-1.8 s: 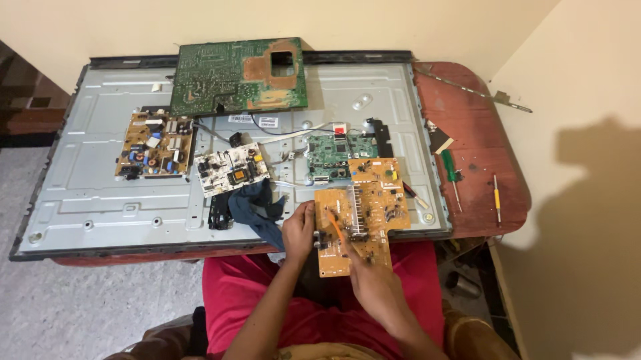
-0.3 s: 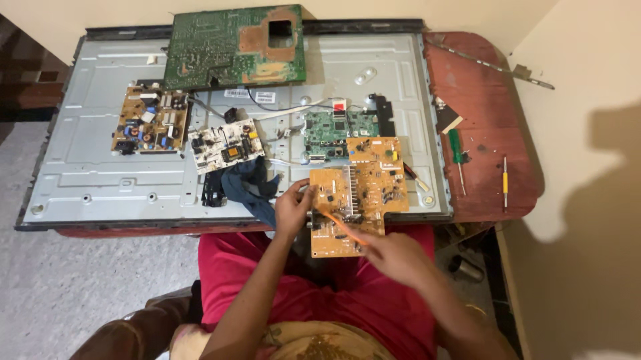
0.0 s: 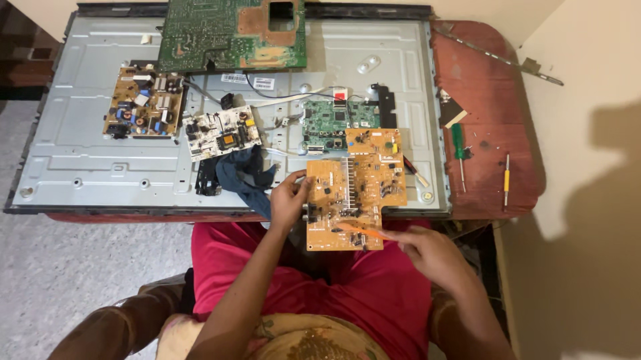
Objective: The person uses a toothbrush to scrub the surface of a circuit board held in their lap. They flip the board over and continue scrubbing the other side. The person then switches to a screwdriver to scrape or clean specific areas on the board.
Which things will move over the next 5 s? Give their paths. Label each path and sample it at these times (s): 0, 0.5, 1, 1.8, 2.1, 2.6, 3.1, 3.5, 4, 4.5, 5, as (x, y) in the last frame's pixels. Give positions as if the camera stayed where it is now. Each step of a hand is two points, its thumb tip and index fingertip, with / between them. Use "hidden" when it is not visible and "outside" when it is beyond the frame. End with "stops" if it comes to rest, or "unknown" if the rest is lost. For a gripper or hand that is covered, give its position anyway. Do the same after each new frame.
orange toothbrush: (368, 232) (376, 224) (383, 224) (345, 250) (389, 235) (387, 241) (396, 235) (379, 223) (385, 219) (397, 203) (384, 214)
right hand: (398, 245)/(377, 229) (418, 240)/(389, 221) (421, 236)/(394, 222) (387, 250)/(364, 240) (425, 246)/(403, 231) (422, 246)/(403, 234) (428, 242)/(409, 230) (413, 233)/(399, 222) (415, 227)/(401, 216) (424, 220)/(410, 206) (402, 237)/(388, 214)

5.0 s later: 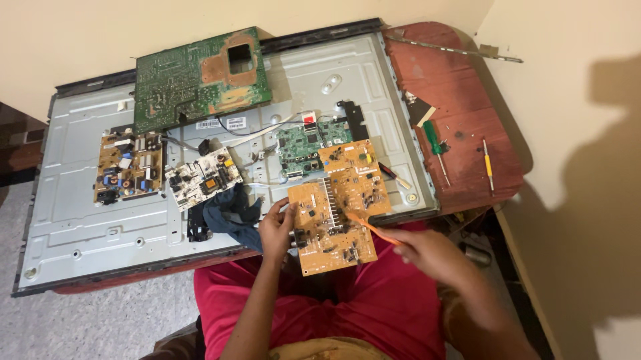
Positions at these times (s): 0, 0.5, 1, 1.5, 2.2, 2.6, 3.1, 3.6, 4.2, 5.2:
orange toothbrush: (375, 229) (390, 207) (386, 203) (372, 212) (396, 202) (396, 202) (395, 204) (402, 195) (383, 223) (389, 199)
right hand: (397, 249)/(379, 228) (412, 226)/(397, 209) (415, 224)/(398, 211) (404, 225)/(388, 207) (425, 217)/(412, 206) (425, 218)/(409, 204) (422, 219)/(408, 207) (428, 218)/(413, 198) (411, 232)/(397, 220) (410, 216)/(395, 200)

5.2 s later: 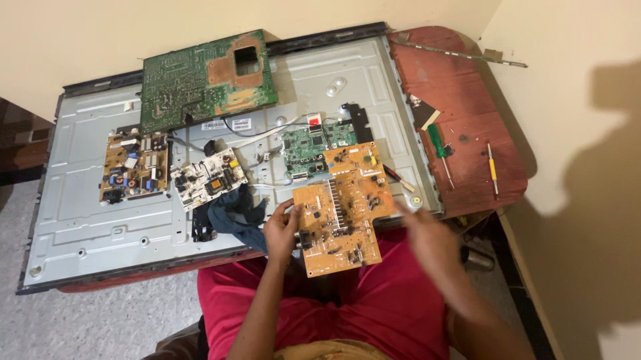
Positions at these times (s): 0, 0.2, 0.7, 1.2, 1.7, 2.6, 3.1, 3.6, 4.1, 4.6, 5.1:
orange toothbrush: (393, 203) (383, 203) (364, 211) (363, 208) (393, 208) (382, 214) (372, 224) (388, 243) (393, 248) (358, 246) (381, 244)
right hand: (413, 220)/(399, 204) (410, 227)/(391, 205) (400, 232)/(380, 211) (387, 234)/(373, 211) (411, 224)/(398, 204) (406, 237)/(393, 218) (401, 245)/(386, 227) (424, 257)/(404, 243) (421, 254)/(400, 242) (392, 249)/(384, 246) (407, 247)/(394, 238)

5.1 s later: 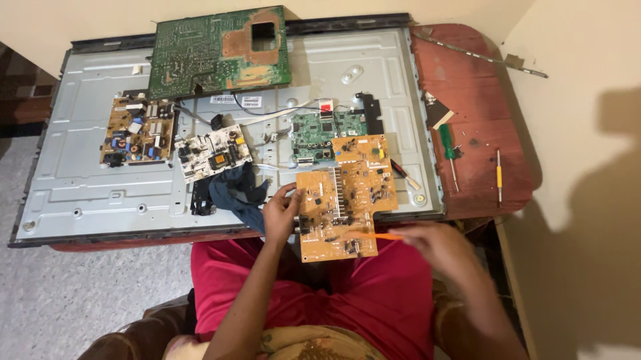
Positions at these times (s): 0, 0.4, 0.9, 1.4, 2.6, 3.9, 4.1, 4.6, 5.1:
orange toothbrush: (378, 236) (382, 241) (391, 238) (405, 217) (398, 206) (391, 209) (388, 204) (403, 200) (395, 203)
right hand: (403, 242)/(392, 232) (407, 245)/(395, 235) (421, 243)/(409, 231) (430, 229)/(422, 217) (416, 222)/(412, 204) (409, 226)/(399, 211) (409, 225)/(400, 211) (424, 224)/(416, 208) (415, 224)/(409, 210)

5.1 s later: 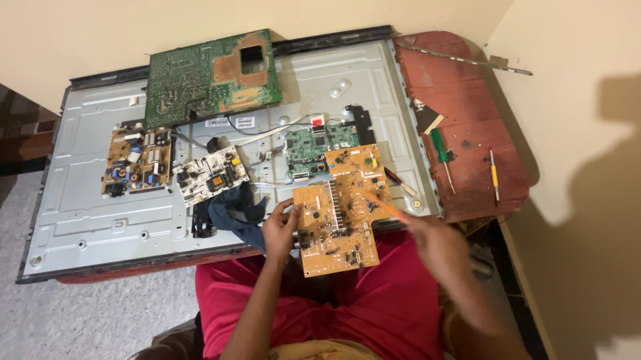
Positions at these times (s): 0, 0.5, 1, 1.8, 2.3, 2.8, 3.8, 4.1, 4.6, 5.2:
orange toothbrush: (392, 210) (368, 236) (360, 239) (373, 229) (368, 224) (364, 222) (382, 217) (374, 214) (350, 198) (351, 192)
left hand: (298, 206)/(295, 202) (299, 207)/(296, 203) (297, 207)/(294, 203) (299, 206)/(296, 202) (304, 208)/(301, 203) (304, 208)/(301, 203) (305, 211)/(302, 205) (307, 216)/(301, 211) (314, 211)/(309, 205) (316, 207)/(311, 201)
right hand: (414, 229)/(407, 216) (378, 258)/(373, 228) (381, 264)/(368, 239) (388, 249)/(379, 226) (385, 248)/(378, 225) (383, 248)/(375, 224) (398, 232)/(399, 216) (388, 224)/(385, 208) (357, 191)/(359, 184) (356, 186)/(362, 183)

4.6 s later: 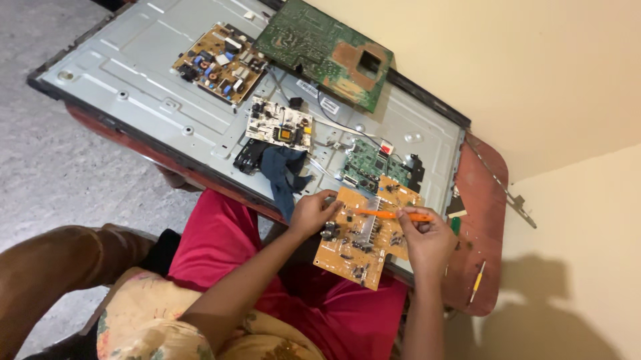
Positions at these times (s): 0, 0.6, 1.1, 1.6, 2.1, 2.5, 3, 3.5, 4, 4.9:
orange toothbrush: (392, 215) (398, 210) (395, 215) (397, 230) (403, 231) (417, 216) (400, 201) (412, 198) (403, 202) (389, 228)
right hand: (403, 213)/(407, 209) (409, 209)/(411, 210) (400, 211)/(405, 213) (410, 222)/(411, 223) (412, 224)/(414, 225) (427, 215)/(427, 217) (410, 194)/(413, 196) (416, 194)/(419, 196) (413, 199)/(416, 200) (395, 262)/(401, 244)

